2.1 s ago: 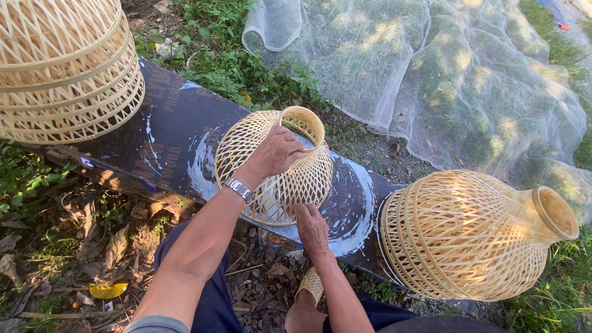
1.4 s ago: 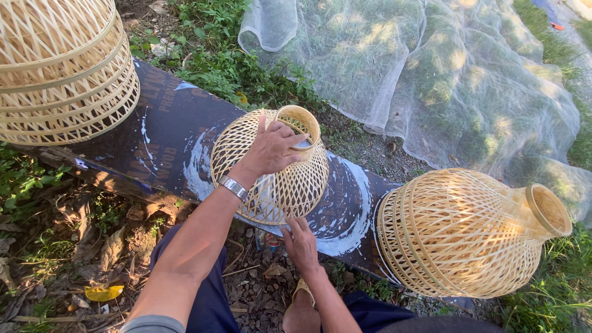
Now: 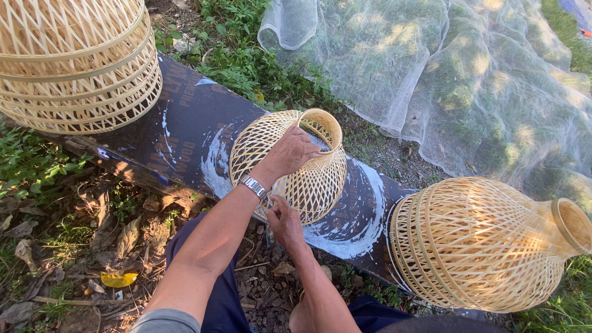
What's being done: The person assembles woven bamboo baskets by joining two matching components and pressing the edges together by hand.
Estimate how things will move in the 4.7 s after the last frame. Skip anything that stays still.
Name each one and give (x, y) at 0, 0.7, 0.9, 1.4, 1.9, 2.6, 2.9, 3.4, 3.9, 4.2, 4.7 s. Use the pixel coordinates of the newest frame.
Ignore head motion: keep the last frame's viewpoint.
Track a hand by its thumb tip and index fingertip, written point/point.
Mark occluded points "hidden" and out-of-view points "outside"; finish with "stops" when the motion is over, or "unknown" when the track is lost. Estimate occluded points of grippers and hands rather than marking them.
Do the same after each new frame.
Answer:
right hand: (266, 211)/(272, 198) (267, 210)/(271, 198) (268, 211)/(270, 198) (260, 248)/(262, 232) (288, 236)/(292, 224) (301, 222)/(305, 214) (301, 224)/(306, 213) (301, 218)/(304, 215) (292, 220)/(297, 217) (302, 225)/(306, 223) (292, 214)/(297, 217)

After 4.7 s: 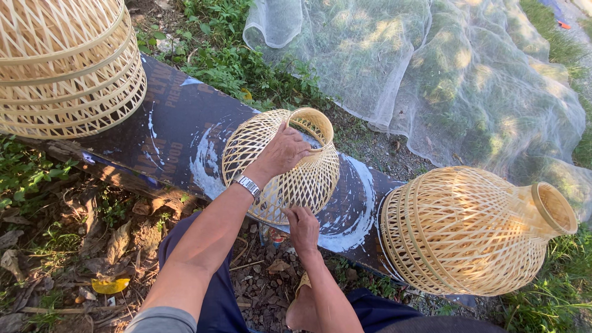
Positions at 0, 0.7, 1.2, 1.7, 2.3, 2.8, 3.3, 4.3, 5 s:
left hand: (308, 155)/(308, 150) (305, 152)/(309, 149) (305, 151)/(309, 148) (304, 151)/(302, 148) (303, 151)/(302, 149) (301, 155)/(304, 143) (303, 151)/(301, 146) (296, 151)/(299, 148) (292, 144)/(295, 145)
right hand: (285, 211)/(291, 214) (287, 219)/(291, 223) (301, 221)/(310, 210) (273, 218)/(279, 205) (274, 213)/(278, 207) (295, 228)/(300, 218) (282, 216)/(289, 203) (289, 218)/(296, 208) (290, 227)/(294, 216)

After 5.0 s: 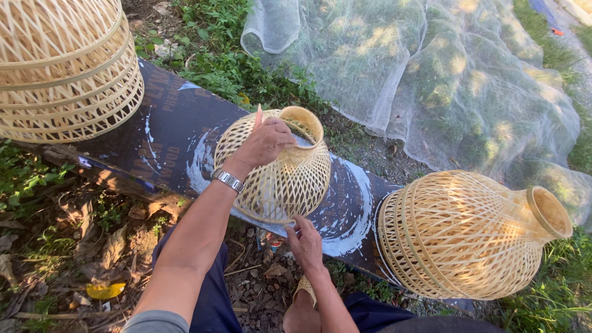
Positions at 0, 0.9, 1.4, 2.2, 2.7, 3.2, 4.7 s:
right hand: (287, 228)/(292, 217) (270, 216)/(276, 201) (270, 217)/(274, 205) (279, 221)/(288, 206) (278, 215)/(286, 203) (277, 215)/(285, 205) (274, 228)/(278, 225)

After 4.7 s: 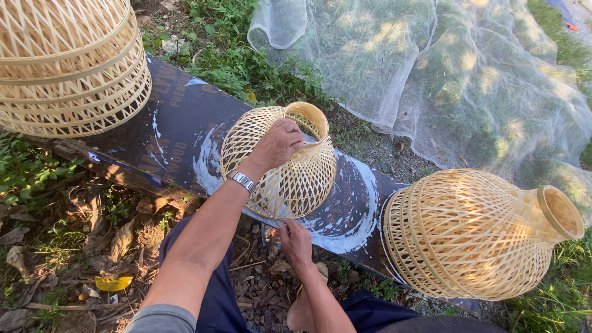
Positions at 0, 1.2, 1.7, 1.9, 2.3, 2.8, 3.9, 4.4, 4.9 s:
right hand: (281, 225)/(284, 222) (287, 218)/(285, 225) (290, 221)/(291, 222) (298, 214)/(305, 203) (296, 211)/(304, 201) (291, 215)/(295, 206) (290, 212)/(295, 204) stops

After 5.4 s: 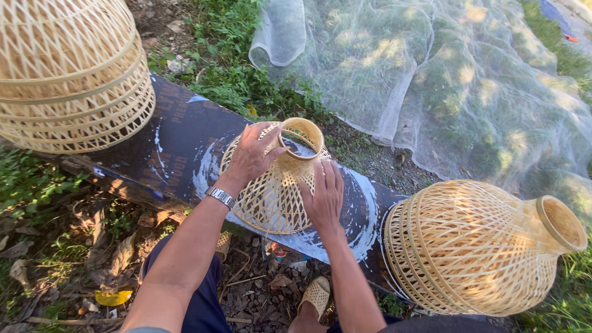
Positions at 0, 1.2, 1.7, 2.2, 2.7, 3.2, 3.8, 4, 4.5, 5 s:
small woven bamboo basket with narrow neck: (280, 177) (334, 167) (344, 182) (344, 191) (342, 189) stops
left hand: (283, 151)/(279, 128) (294, 149)/(307, 150) (310, 165)/(322, 158) (314, 167)/(325, 162) (314, 163)/(325, 159) (311, 159)/(320, 154) stops
right hand: (302, 184)/(319, 165) (381, 201)/(381, 198) (390, 225)/(395, 221) (343, 190)/(348, 178) (332, 180)/(336, 177) (330, 183)/(328, 170) (331, 177)/(331, 164) (336, 178)/(334, 166) (333, 179)/(332, 173) (333, 178)/(333, 171)

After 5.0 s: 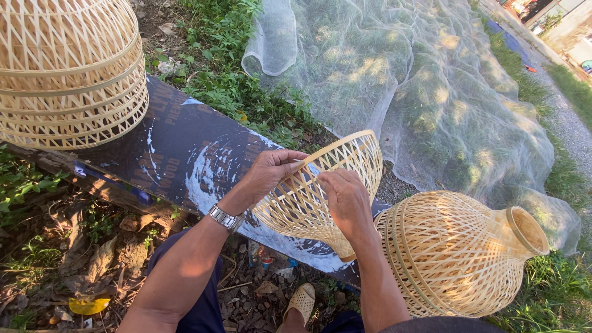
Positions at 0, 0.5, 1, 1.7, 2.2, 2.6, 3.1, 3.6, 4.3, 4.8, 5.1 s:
small woven bamboo basket with narrow neck: (327, 192) (327, 194) (327, 191) (324, 188) (326, 189) (323, 189) (323, 187) (323, 187) (320, 183) (334, 175) (336, 175)
left hand: (299, 164)/(308, 159) (299, 164)/(307, 159) (297, 162)/(305, 160) (292, 160)/(300, 156) (296, 164)/(304, 157) (293, 161)/(300, 155) (291, 160)/(299, 153) (290, 160)/(298, 154) (281, 154)/(287, 147) stops
right hand: (321, 182)/(321, 176) (319, 183)/(318, 178) (313, 182)/(314, 173) (310, 193)/(317, 181) (314, 181)/(316, 178) (341, 186)/(343, 179) (317, 188)/(319, 179) (312, 184)/(313, 175) (370, 220)/(393, 221) (383, 223)/(380, 211) (386, 221)/(382, 211)

